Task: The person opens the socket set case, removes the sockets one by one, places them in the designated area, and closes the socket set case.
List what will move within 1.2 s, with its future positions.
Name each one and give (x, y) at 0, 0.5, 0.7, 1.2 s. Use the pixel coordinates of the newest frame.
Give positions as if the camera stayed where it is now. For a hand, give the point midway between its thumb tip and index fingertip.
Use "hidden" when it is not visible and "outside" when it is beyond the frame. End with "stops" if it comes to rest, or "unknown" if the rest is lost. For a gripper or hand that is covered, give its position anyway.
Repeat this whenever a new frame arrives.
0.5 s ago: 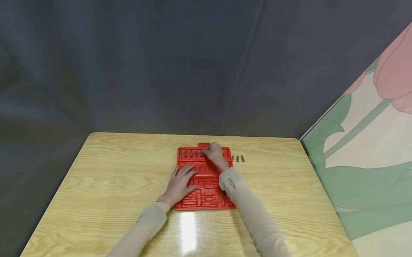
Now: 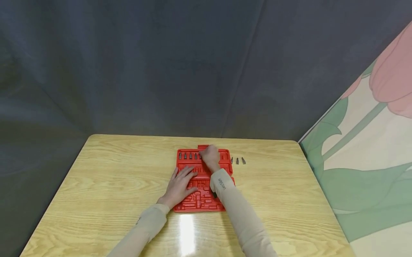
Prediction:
small metal bit socket: (201, 156) (202, 154) (202, 153) (218, 147)
right hand: (206, 155) (207, 152) (207, 150) (221, 143)

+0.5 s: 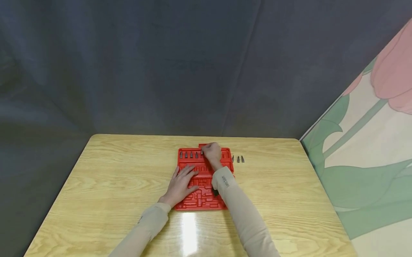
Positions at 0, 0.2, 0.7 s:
small metal bit socket: (202, 153) (202, 152) (218, 146)
right hand: (207, 151) (207, 149) (221, 142)

